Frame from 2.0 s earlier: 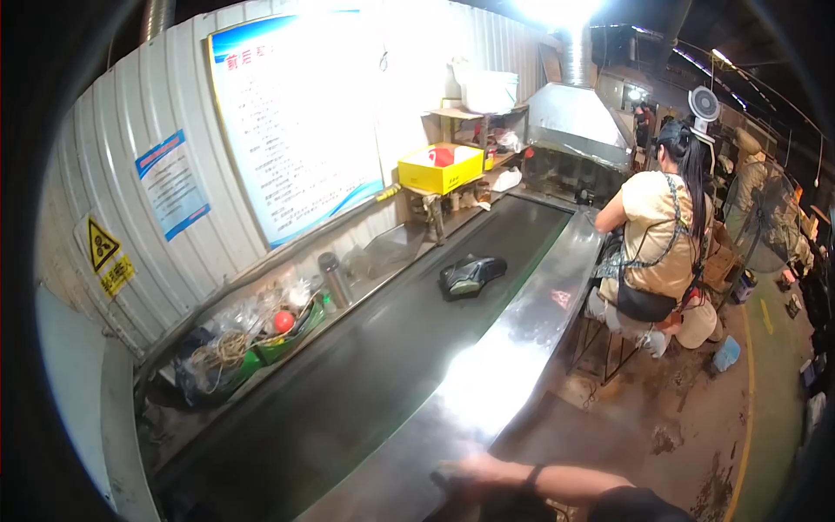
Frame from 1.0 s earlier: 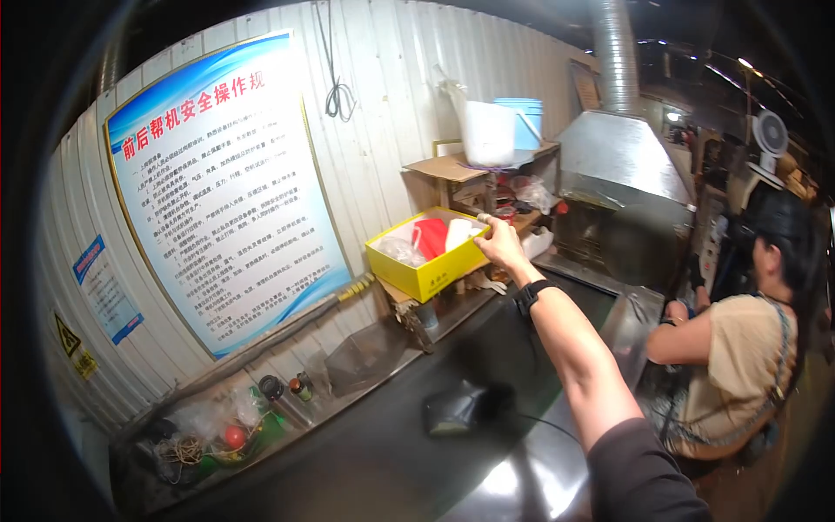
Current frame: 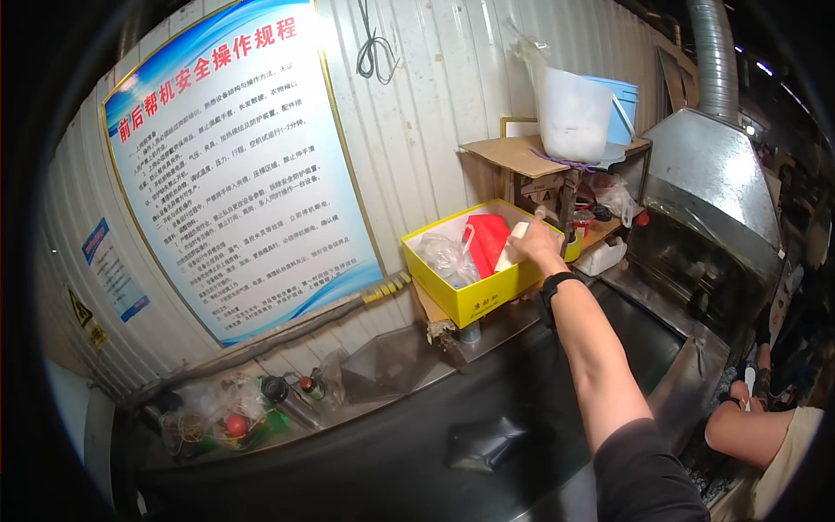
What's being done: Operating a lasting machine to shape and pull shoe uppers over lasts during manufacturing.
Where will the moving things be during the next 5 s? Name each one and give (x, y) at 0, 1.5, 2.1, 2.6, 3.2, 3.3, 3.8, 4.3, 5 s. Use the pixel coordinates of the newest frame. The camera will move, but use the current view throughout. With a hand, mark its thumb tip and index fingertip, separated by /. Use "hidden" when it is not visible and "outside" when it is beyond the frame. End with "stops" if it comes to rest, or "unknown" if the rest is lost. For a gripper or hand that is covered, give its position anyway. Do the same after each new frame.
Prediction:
cream tissue roll: (514, 244) outside outside outside (471, 227) (478, 216) (480, 305) hidden hidden
cream tissue sheet: hidden hidden outside outside (497, 237) (499, 222) outside outside hidden
left hand: outside outside/(475, 504) outside (370, 518)/(390, 519) outside/(362, 508) outside outside/(353, 508) outside unknown
right hand: (517, 242)/(541, 209) (472, 512)/(501, 465) outside/(500, 509) (574, 494)/(569, 472) (493, 242)/(492, 191) (503, 223)/(490, 186) (369, 492)/(370, 446) outside unknown

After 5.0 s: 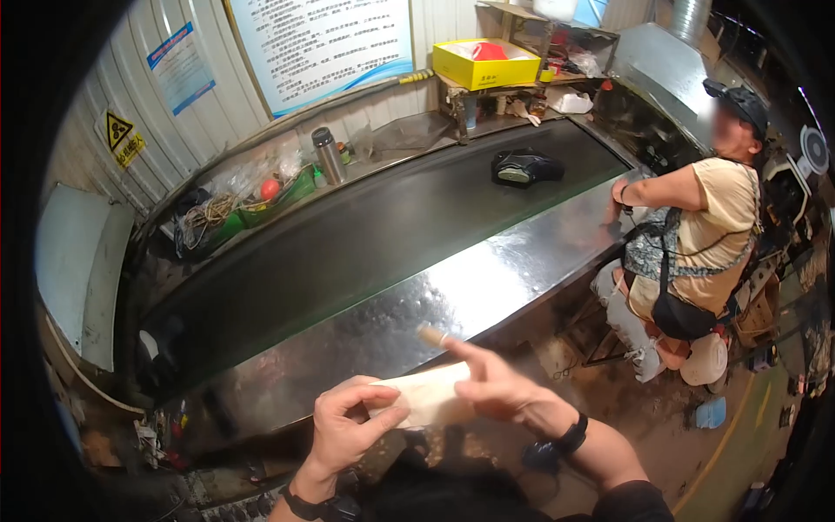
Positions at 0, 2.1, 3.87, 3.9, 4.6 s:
cream tissue sheet: (424, 395) (197, 476) hidden hidden hidden
left hand: (404, 411)/(397, 397) (228, 417)/(225, 407) stops
right hand: (453, 389)/(425, 333) (149, 440)/(186, 419) unknown

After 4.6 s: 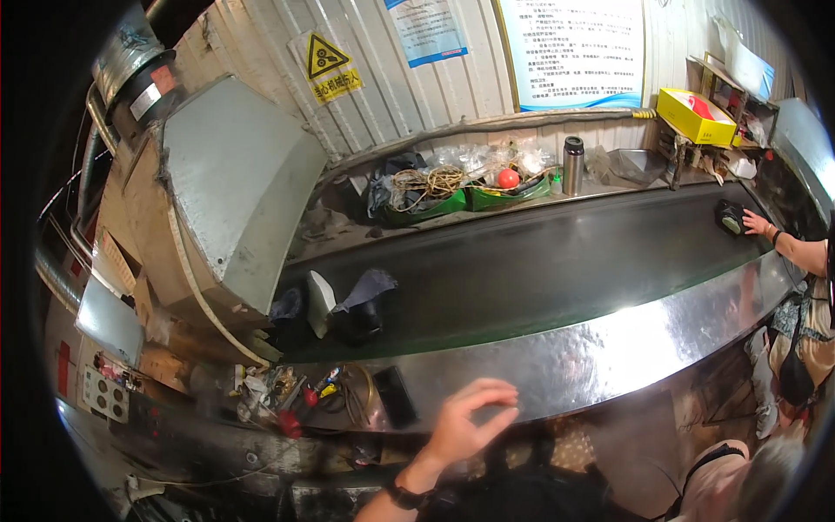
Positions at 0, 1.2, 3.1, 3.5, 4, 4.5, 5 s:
cream tissue sheet: hidden (506, 387) (366, 372) stops
left hand: (512, 412)/(514, 398) (486, 393)/(487, 383) unknown

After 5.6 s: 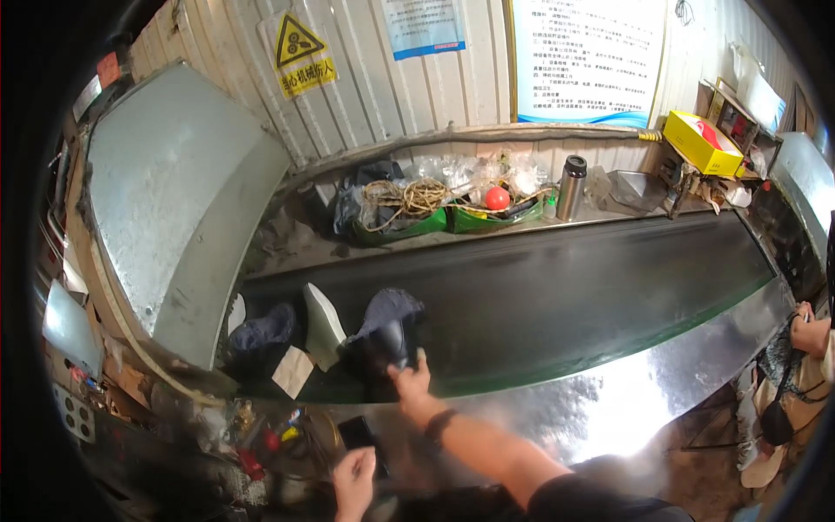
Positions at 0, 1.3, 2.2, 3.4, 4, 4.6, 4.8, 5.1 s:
cream tissue sheet: (294, 372) (242, 437) hidden hidden hidden hidden hidden hidden
black leather shoe upper: (386, 333) (553, 423) (561, 409) (483, 449) (464, 461) outside outside outside
pale green shoe last: (324, 326) (324, 326) (390, 367) hidden (514, 507) outside outside hidden
left hand: (366, 457)/(367, 454) (257, 441)/(244, 431) (381, 412)/(380, 370) (437, 394)/(436, 406) (434, 417)/(429, 420) outside unknown
right hand: (383, 371)/(415, 350) (620, 425)/(614, 413) (623, 439)/(605, 437) (507, 507)/(539, 459) (511, 517)/(515, 487) outside outside unknown

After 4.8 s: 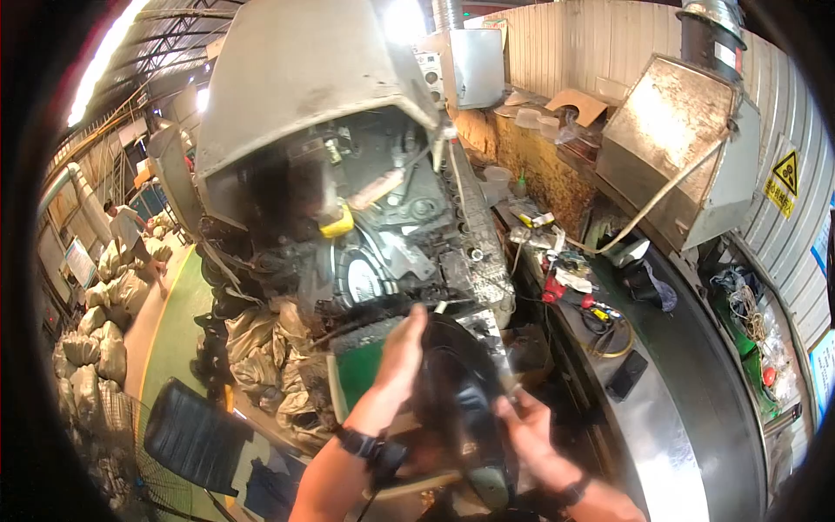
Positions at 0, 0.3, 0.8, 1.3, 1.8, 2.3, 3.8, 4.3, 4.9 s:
black leather shoe upper: (463, 398) (385, 344) (383, 309) (389, 316) (395, 330) (392, 326) (377, 302) stops
pale green shoe last: (489, 483) (409, 411) (397, 355) (403, 366) (403, 369) (402, 367) (389, 330) (381, 329) (379, 332)
left hand: (426, 313)/(436, 321) (344, 345)/(368, 339) (355, 323)/(369, 325) (364, 328)/(377, 324) (360, 327)/(373, 328) (360, 321)/(374, 326) (417, 337)/(369, 310) (404, 340)/(360, 311) (399, 343)/(358, 311)
right hand: (501, 401)/(502, 389) (422, 347)/(428, 331) (407, 312)/(417, 307) (411, 314)/(414, 305) (411, 307)/(420, 302) (412, 300)/(420, 302) (455, 345)/(455, 335) (447, 350)/(449, 339) (446, 347)/(453, 344)

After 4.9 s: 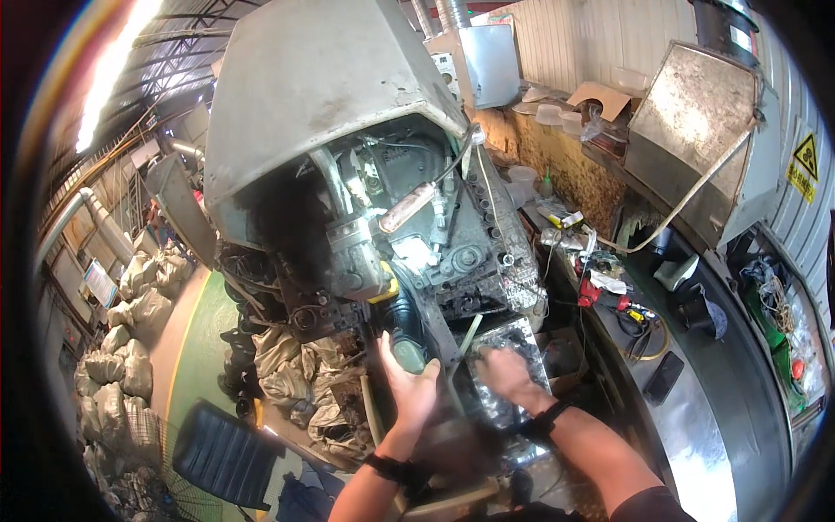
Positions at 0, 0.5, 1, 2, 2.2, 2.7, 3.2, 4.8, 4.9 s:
black leather shoe upper: (402, 322) (406, 321) (401, 322) (398, 325) (400, 320) (481, 424) (615, 460) hidden hidden
pale green shoe last: (410, 355) (411, 355) (412, 354) (423, 362) (431, 355) (527, 484) (632, 495) hidden hidden
black leather shoe upper: (702, 313) (702, 313) (702, 313) (702, 313) (702, 313) (702, 313) (702, 313) (719, 472) (718, 482)
pale green shoe last: (676, 273) (676, 273) (676, 273) (676, 273) (676, 273) (676, 273) (676, 273) (694, 298) (692, 300)
left hand: (430, 363)/(385, 333) (431, 362)/(386, 334) (432, 362)/(387, 333) (377, 388)/(377, 382) (376, 376)/(377, 368) (453, 410)/(434, 357) (597, 398)/(603, 407) (680, 321)/(675, 286) (674, 325)/(677, 288)
right hand: (479, 363)/(485, 359) (481, 362)/(485, 357) (482, 359)/(485, 352) (409, 384)/(443, 333) (417, 375)/(452, 321) (520, 494)/(523, 463) outside/(680, 484) outside/(678, 521) outside

